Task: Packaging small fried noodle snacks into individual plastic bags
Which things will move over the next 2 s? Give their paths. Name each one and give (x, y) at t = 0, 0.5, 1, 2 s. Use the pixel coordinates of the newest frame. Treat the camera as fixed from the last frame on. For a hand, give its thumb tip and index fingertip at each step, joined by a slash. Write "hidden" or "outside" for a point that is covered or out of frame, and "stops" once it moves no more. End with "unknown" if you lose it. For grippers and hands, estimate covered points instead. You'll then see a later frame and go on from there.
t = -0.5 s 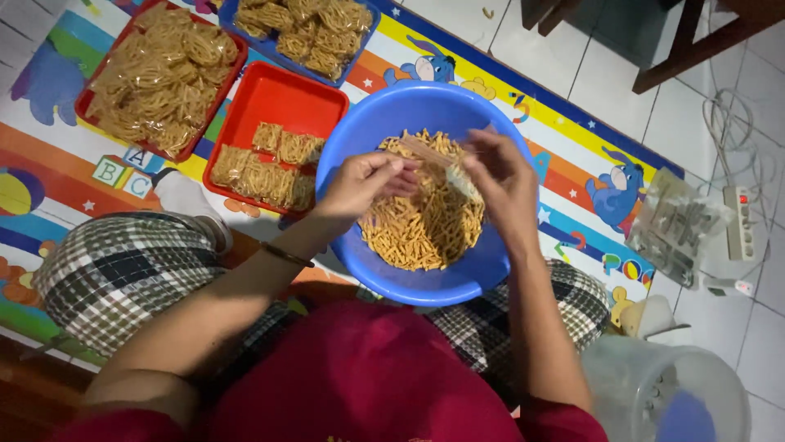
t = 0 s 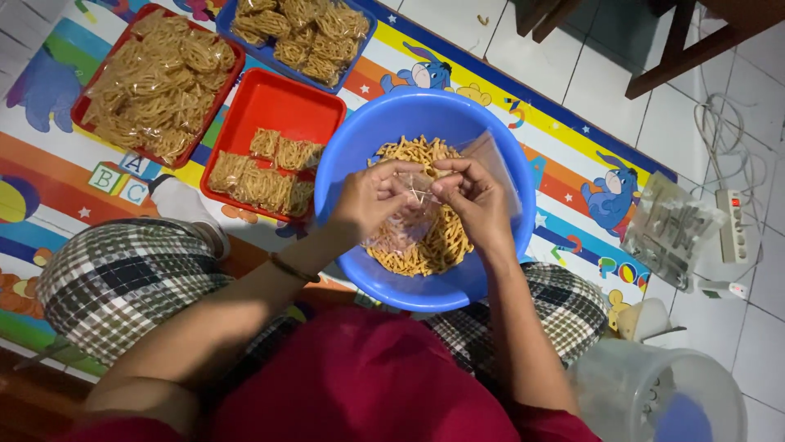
small clear plastic bag: (408, 209) (406, 208) (411, 198) (402, 186)
left hand: (406, 202)/(418, 163) (407, 188)/(409, 182) (406, 175)/(405, 184) (409, 205)/(407, 195)
right hand: (433, 188)/(441, 164) (442, 177)/(445, 171) (451, 168)/(454, 164) (411, 173)/(407, 172)

